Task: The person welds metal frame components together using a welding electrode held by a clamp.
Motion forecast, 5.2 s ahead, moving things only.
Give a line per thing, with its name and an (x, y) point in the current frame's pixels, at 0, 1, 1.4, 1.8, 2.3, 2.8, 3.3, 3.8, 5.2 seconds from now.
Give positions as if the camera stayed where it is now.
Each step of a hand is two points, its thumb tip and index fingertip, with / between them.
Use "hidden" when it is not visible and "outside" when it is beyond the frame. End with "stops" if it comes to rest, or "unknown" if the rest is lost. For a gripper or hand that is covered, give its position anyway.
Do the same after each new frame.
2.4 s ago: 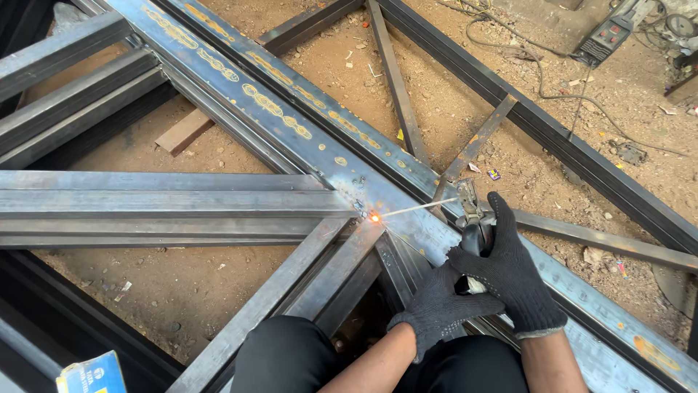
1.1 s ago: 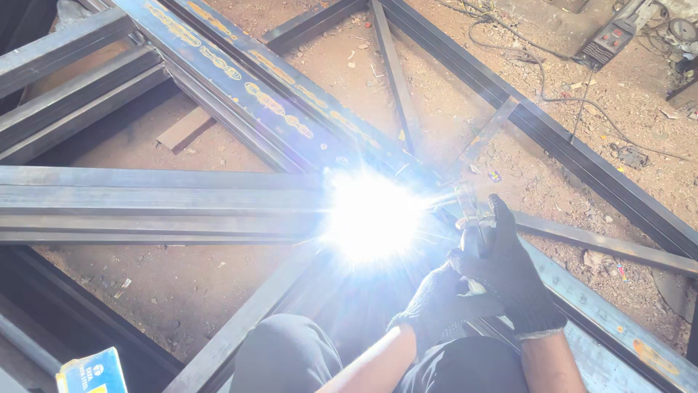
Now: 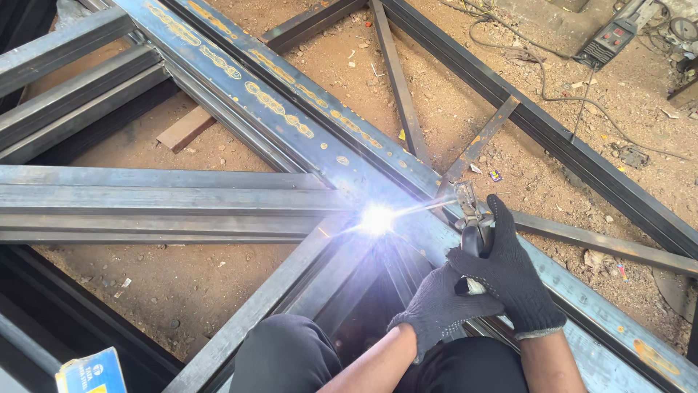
left hand: (498, 310)/(491, 274) (500, 310)/(490, 272) (501, 311)/(489, 279) (498, 309)/(483, 262) (501, 308)/(489, 264) (498, 307)/(486, 258) (498, 307)/(489, 264) stops

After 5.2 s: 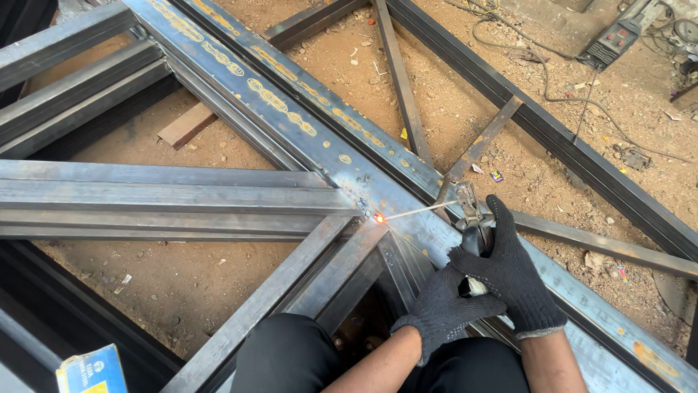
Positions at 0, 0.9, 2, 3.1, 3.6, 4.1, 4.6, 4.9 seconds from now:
left hand: (503, 308)/(489, 266) (461, 254)/(486, 261) (500, 308)/(488, 267) stops
right hand: (450, 256)/(489, 199) (449, 252)/(440, 232) (450, 256)/(490, 200) (452, 255)/(491, 199) (450, 258)/(485, 201) (454, 258)/(488, 202) (450, 256)/(486, 201) (456, 257)/(495, 201)

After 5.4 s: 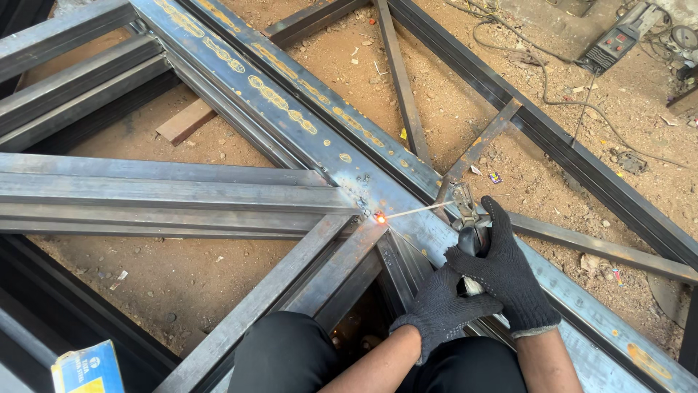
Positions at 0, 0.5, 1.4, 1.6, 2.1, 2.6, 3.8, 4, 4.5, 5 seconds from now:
left hand: (502, 308)/(491, 272) (500, 306)/(488, 265) (501, 307)/(485, 274) (497, 307)/(485, 266) (501, 307)/(486, 266) (499, 306)/(484, 255) (502, 306)/(490, 273) (500, 306)/(490, 277) (500, 302)/(490, 255) (500, 304)/(487, 268)

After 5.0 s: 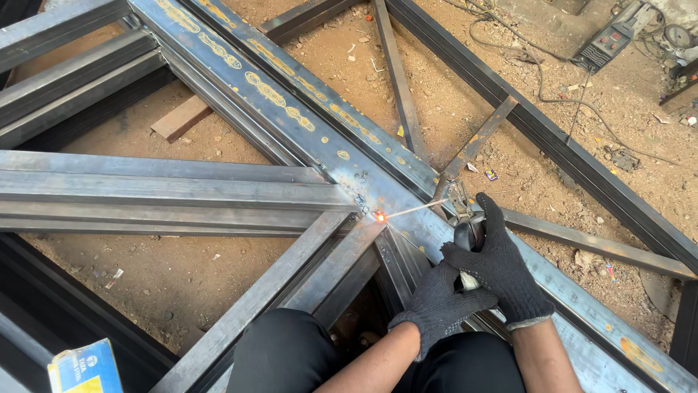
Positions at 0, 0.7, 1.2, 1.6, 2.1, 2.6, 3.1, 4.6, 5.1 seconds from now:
left hand: (497, 300)/(483, 264) (499, 301)/(483, 259) (495, 298)/(477, 263) (497, 297)/(482, 248) (496, 299)/(484, 270) (494, 301)/(485, 258) (495, 302)/(478, 267) (499, 296)/(483, 249) (495, 299)/(484, 275)

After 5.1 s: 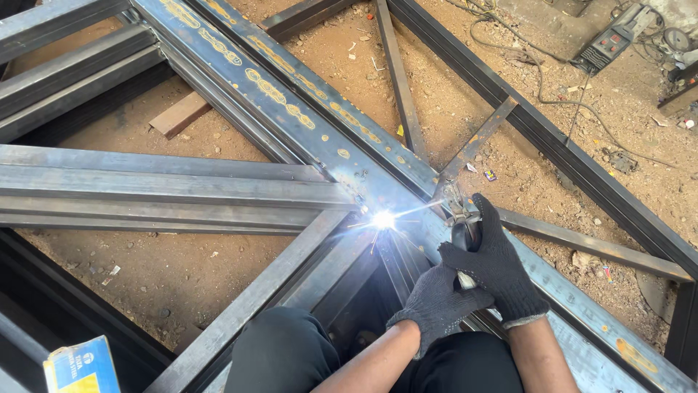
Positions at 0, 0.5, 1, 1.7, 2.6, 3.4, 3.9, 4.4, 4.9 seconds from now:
right hand: (441, 252)/(476, 195) (444, 251)/(479, 194) (442, 253)/(476, 198) (444, 253)/(477, 199) (446, 245)/(482, 192) (442, 252)/(475, 201) (445, 252)/(465, 207) (450, 248)/(489, 197) (443, 250)/(476, 199)

